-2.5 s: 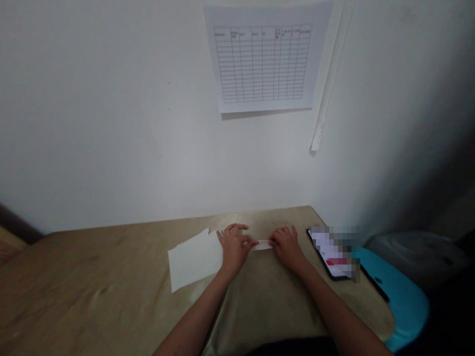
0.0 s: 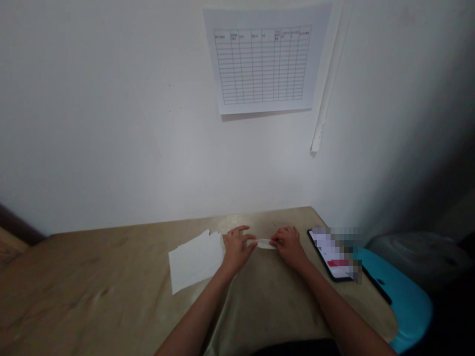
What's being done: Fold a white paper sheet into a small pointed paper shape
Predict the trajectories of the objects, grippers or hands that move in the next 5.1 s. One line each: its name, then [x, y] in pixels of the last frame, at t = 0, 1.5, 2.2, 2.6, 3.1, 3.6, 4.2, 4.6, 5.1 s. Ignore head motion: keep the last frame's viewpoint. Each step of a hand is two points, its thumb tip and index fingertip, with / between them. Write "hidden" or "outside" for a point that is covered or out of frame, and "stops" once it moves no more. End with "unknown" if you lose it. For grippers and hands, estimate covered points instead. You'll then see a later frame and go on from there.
left hand: [254, 243]/[256, 240] [254, 243]/[253, 245] [252, 242]/[251, 236] [257, 247]/[257, 244] [260, 251]/[261, 250] [256, 245]/[252, 247] [250, 241]/[250, 243] [249, 240]/[248, 240] [253, 243]/[255, 242]
right hand: [271, 241]/[270, 244] [271, 243]/[272, 245] [279, 242]/[276, 244] [269, 245]/[267, 247] [264, 248]/[266, 249] [270, 245]/[270, 247] [276, 241]/[275, 243] stops

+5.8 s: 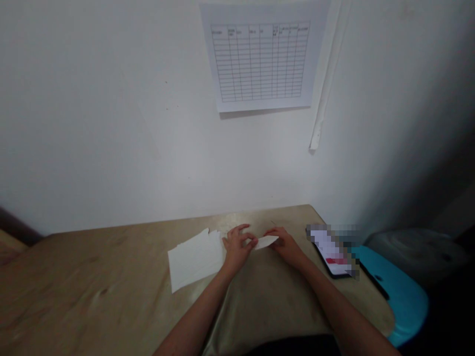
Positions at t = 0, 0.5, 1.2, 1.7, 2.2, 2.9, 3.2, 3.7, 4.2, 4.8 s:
right hand: [269, 243]/[264, 239] [266, 240]/[265, 240] [263, 240]/[266, 231] [266, 239]/[270, 237] [265, 239]/[264, 237] [266, 238]/[264, 230] [271, 234]/[270, 231] [272, 235]/[270, 232] [267, 240]/[267, 242] [264, 243]/[264, 246]

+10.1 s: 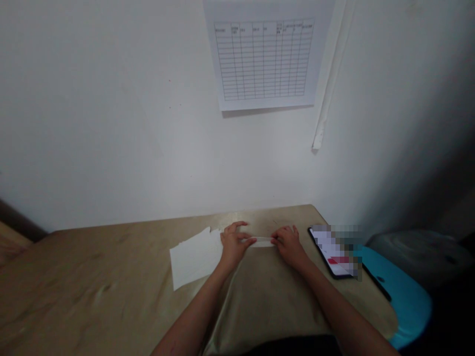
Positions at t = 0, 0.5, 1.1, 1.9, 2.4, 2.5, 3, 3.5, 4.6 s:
small folded white paper: [263, 242] [261, 246] [266, 237] [271, 242] stops
left hand: [254, 240]/[253, 240] [254, 239]/[253, 238] [259, 249]/[264, 238] [262, 250]/[265, 245] [266, 253]/[269, 245] [266, 253]/[269, 245] [271, 256]/[271, 249] [272, 258]/[269, 249] [271, 254]/[271, 246]

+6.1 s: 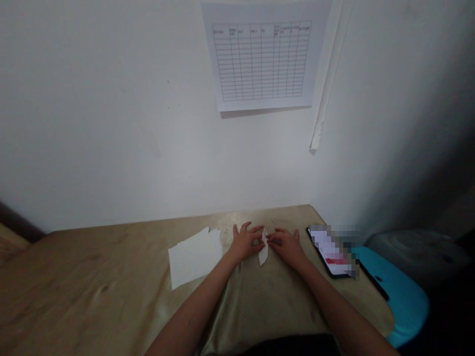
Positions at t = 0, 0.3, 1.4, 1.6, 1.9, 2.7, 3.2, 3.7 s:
left hand: [263, 247]/[263, 244] [262, 252]/[263, 245] [264, 257]/[264, 248] [262, 250]/[261, 246] [261, 253]/[261, 241] [264, 249]/[260, 231] [264, 250]/[260, 231] [263, 250]/[257, 228]
right hand: [271, 242]/[267, 243] [271, 241]/[267, 243] [268, 242]/[264, 241] [268, 244]/[265, 242] [268, 246]/[265, 243] [267, 246]/[262, 239] [267, 248]/[261, 233] [266, 247]/[262, 230]

